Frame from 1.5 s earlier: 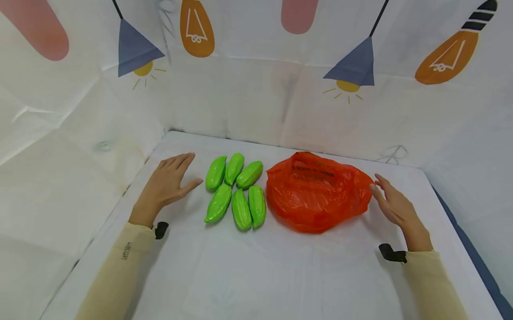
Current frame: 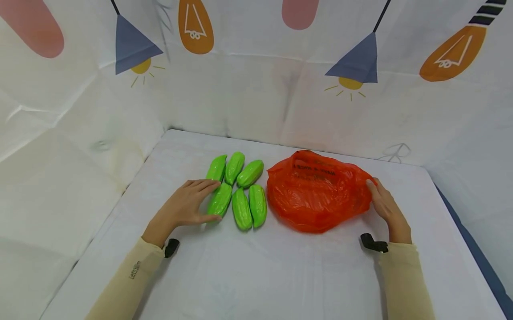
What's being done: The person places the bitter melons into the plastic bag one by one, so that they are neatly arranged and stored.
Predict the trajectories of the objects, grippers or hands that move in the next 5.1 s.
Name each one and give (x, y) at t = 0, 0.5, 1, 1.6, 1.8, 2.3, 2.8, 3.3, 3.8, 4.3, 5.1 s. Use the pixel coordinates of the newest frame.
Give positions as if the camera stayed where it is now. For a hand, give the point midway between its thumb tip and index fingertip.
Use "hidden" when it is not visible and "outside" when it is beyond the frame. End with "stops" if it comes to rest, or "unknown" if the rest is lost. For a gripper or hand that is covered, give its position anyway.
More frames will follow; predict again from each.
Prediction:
green bitter melon: (220, 202) (219, 203) (219, 203) (222, 204) (224, 205) (224, 205) (221, 200) (235, 188) (256, 171) (278, 169) (296, 168)
left hand: (219, 202) (218, 210) (215, 211) (220, 210) (222, 212) (225, 212) (219, 204) (234, 192) (256, 175) (279, 173) (299, 171)

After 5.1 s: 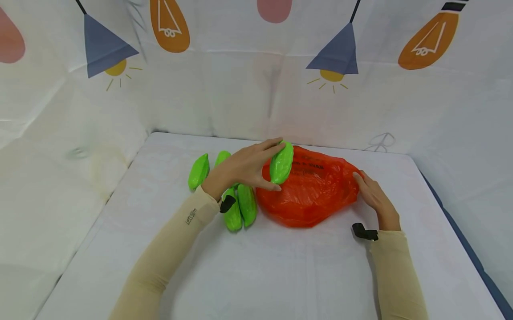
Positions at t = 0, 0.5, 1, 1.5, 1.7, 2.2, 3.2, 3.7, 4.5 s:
green bitter melon: (281, 164) (289, 169) (295, 170) (293, 176) (294, 177) (293, 177) (289, 178) stops
left hand: (284, 167) (294, 173) (298, 174) (299, 178) (299, 181) (298, 180) (291, 183) (288, 181) (287, 185)

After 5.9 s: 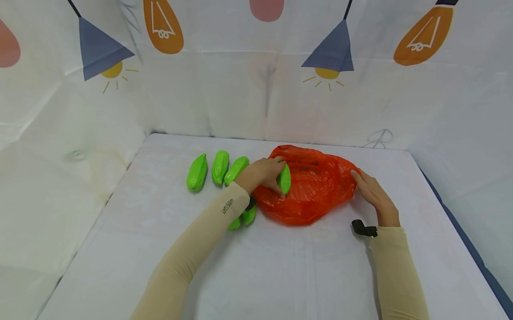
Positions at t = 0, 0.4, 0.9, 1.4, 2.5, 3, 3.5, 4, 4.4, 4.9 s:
left hand: (287, 181) (289, 178) (284, 173) (277, 169) (238, 160) (215, 155) (202, 167) (194, 173) (199, 170) (205, 169)

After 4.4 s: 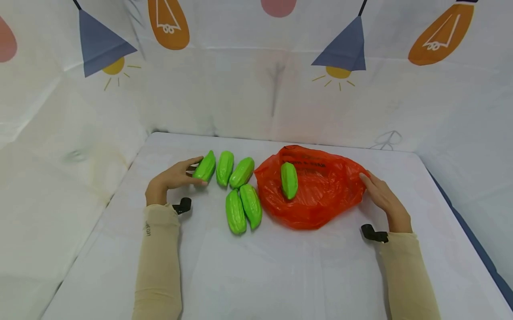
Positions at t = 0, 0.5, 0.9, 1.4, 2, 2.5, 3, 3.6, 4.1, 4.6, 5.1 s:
green bitter melon with pointed tip: (204, 168) (208, 171) (210, 170) (220, 161) (236, 159) (255, 163) (264, 162) (277, 171) (282, 174) (302, 178) (312, 180)
left hand: (203, 170) (209, 170) (209, 170) (217, 162) (236, 161) (256, 165) (265, 163) (279, 172) (284, 175) (304, 180) (315, 180)

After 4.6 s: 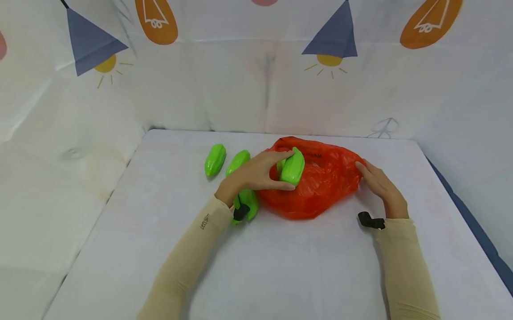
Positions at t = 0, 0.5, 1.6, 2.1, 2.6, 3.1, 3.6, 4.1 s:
green bitter melon with pointed tip: (293, 168) (302, 170) (304, 176) stops
left hand: (297, 170) (308, 171) (309, 178) stops

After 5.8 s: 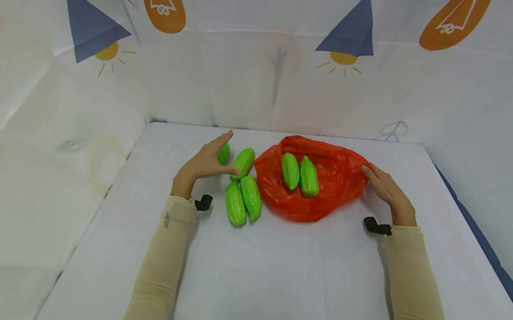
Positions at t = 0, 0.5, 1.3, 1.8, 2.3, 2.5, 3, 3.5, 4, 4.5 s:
green bitter melon: (223, 155) (223, 155) (216, 155) (215, 157) (216, 156) (215, 157) (222, 153) (238, 157) (253, 160) (257, 157)
left hand: (236, 152) (230, 154) (220, 157) (216, 158) (216, 157) (216, 157) (223, 154) (240, 156) (254, 160) (258, 158)

